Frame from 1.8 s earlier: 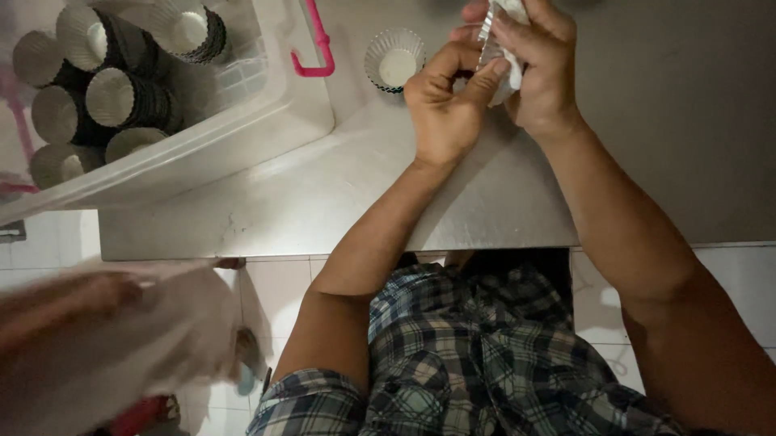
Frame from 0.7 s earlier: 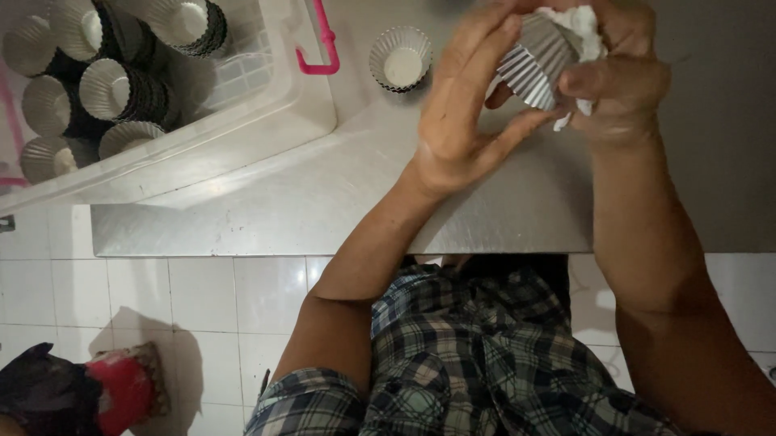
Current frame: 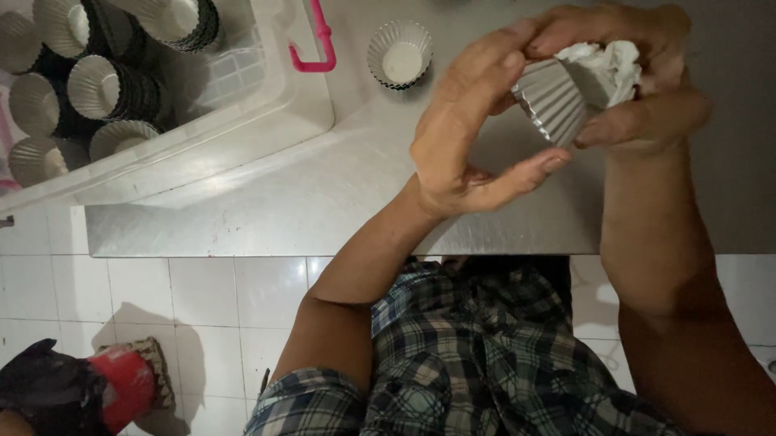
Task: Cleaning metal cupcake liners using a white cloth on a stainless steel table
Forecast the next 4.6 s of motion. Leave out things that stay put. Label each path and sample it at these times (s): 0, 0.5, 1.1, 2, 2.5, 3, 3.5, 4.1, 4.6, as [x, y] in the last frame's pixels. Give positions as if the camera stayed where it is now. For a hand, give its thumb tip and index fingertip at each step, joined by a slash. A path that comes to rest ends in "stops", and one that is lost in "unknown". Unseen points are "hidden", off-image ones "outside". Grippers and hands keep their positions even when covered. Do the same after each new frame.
white cloth: [609, 67] [582, 66] [582, 33] [569, 40] [452, 94] [448, 80] [444, 66] [494, 35] [447, 68]
fluted metal cupcake liner: [558, 101] [539, 109] [536, 33] [488, 76] [455, 66] [438, 42] [454, 86] [452, 64] [444, 46]
left hand: [566, 152]/[513, 60] [483, 96]/[474, 74] [479, 78]/[466, 18] [464, 44]/[506, 55] [437, 22]/[446, 66] [422, 41]/[425, 52] [440, 14]/[446, 37] [433, 7]/[458, 40] [438, 34]/[434, 25]
right hand: [593, 141]/[546, 47] [589, 115]/[514, 63] [532, 68]/[550, 27] [587, 33]/outside [451, 122]/[434, 89] [437, 139]/[430, 80] [457, 86]/[447, 75] [499, 69]/[495, 43] [460, 111]/[449, 93]

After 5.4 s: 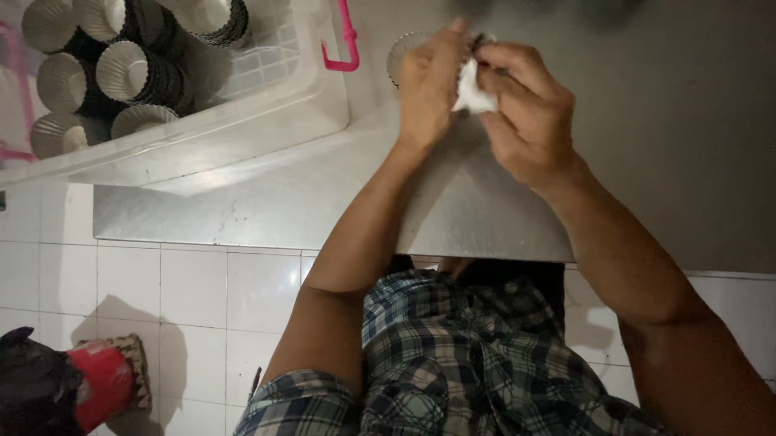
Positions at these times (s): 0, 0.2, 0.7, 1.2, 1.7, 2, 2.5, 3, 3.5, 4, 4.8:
white cloth: [473, 90] [484, 113] [513, 76] [515, 73] [509, 69] [513, 65] [470, 49] [534, 13] [521, 41] [556, 27] [455, 85]
fluted metal cupcake liner: [475, 55] [464, 66] hidden hidden hidden hidden hidden hidden hidden hidden hidden
fluted metal cupcake liner: [405, 56] [405, 56] [405, 56] [405, 56] [405, 56] [410, 46] [451, 55] [501, 65] [503, 79] [488, 69] [471, 61]
left hand: [463, 22]/[453, 69] [497, 54]/[475, 66] unknown
right hand: [483, 97]/[470, 90] [474, 127]/[471, 114] [515, 72]/[519, 65] [515, 71]/[511, 66] [508, 64]/[510, 59] [513, 62]/[522, 61] [475, 58]/[469, 9] [538, 14]/[521, 49] [530, 46]/[525, 72] [551, 29]/[564, 12] [472, 103]/[461, 72]

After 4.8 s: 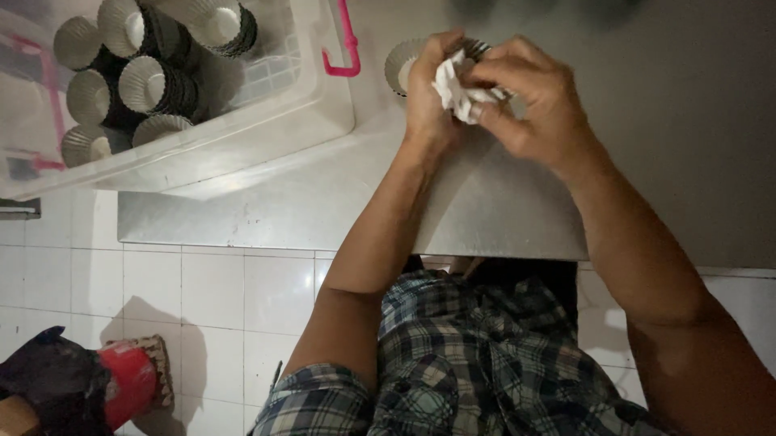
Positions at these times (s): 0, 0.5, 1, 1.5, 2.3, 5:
white cloth: [458, 87] [468, 91] [466, 77] [469, 74] [513, 81] [542, 43]
fluted metal cupcake liner: [475, 63] [483, 74] [490, 68] [489, 75] [486, 86] hidden
left hand: [455, 35]/[455, 62] [475, 47]/[458, 72] [467, 73]/[466, 56] [471, 72]/[479, 75] [471, 62]/[467, 49] unknown
right hand: [476, 105]/[464, 75] [473, 108]/[476, 120] [483, 117]/[480, 119] [473, 108]/[486, 74] [514, 86]/[536, 94] [540, 47]/[537, 45]

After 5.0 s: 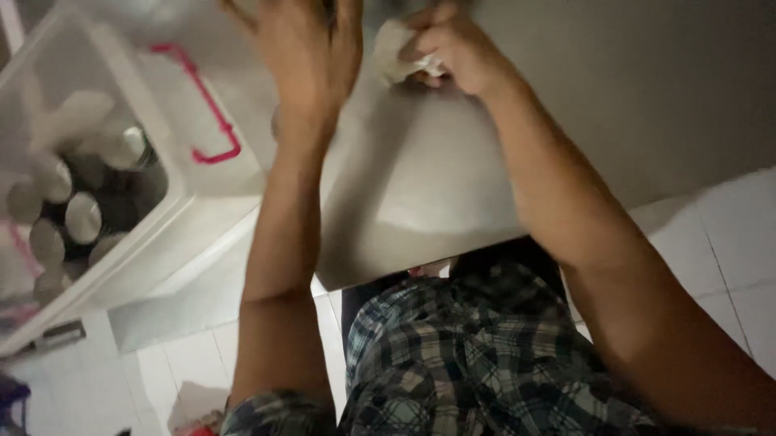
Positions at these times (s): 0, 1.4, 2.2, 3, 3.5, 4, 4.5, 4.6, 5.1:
white cloth: [404, 55] [330, 92] [382, 52] [379, 51] [409, 39] [313, 116] [351, 120] [384, 123] [379, 94]
fluted metal cupcake liner: hidden hidden [383, 101] [363, 104] [359, 110] [355, 90] [341, 125] [350, 146] [365, 130]
right hand: [402, 59]/[402, 57] [344, 106]/[335, 83] [392, 48]/[416, 60] [382, 48]/[390, 42] [418, 34]/[419, 10] [360, 182]/[338, 160] [380, 161]/[365, 147] [413, 133]/[392, 116] [386, 111]/[379, 80]

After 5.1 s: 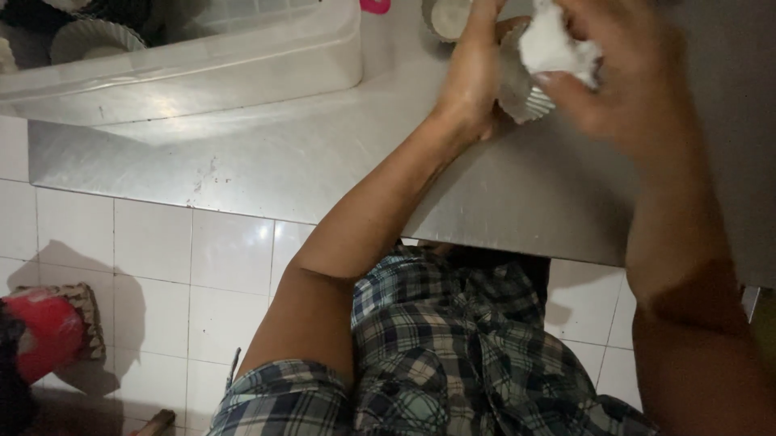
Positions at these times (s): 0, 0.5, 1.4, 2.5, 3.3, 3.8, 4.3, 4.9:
white cloth: [555, 46] [630, 22] [539, 69] [544, 50] [557, 47] [662, 35] [637, 36] [563, 44]
fluted metal cupcake liner: [524, 79] [525, 51] [514, 74] hidden hidden [536, 67] [541, 75] hidden
left hand: outside/[535, 19] [519, 28]/outside [536, 21]/[540, 49] [549, 33]/[550, 38] [538, 18]/[536, 42] outside/[570, 23] outside/[583, 30] [539, 32]/[553, 26]
right hand: [547, 70]/[569, 30] [620, 12]/outside [546, 83]/[538, 94] [538, 70]/[523, 71] [526, 100]/[543, 112] [704, 38]/[700, 33] [653, 27]/[691, 23] [557, 82]/[542, 58]

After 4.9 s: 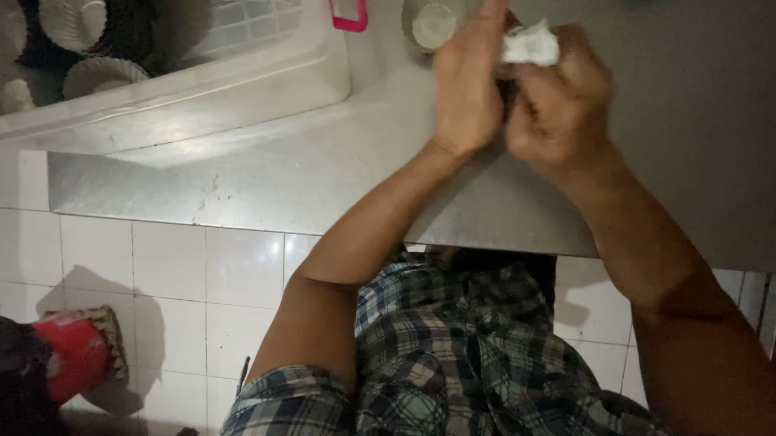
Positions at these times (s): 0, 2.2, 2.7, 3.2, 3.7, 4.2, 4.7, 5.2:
white cloth: [530, 46] [538, 46] [532, 22] [533, 24] [533, 24] [528, 8] [540, 6] outside
fluted metal cupcake liner: [432, 22] [432, 22] [432, 22] [432, 22] [426, 5] [453, 3] [481, 8] [511, 62]
right hand: [527, 82]/[511, 60] [534, 51]/[529, 37] [539, 42]/[534, 4] [550, 31]/[552, 6] [548, 19]/outside [524, 43]/outside [526, 18]/outside [513, 10]/[515, 8]

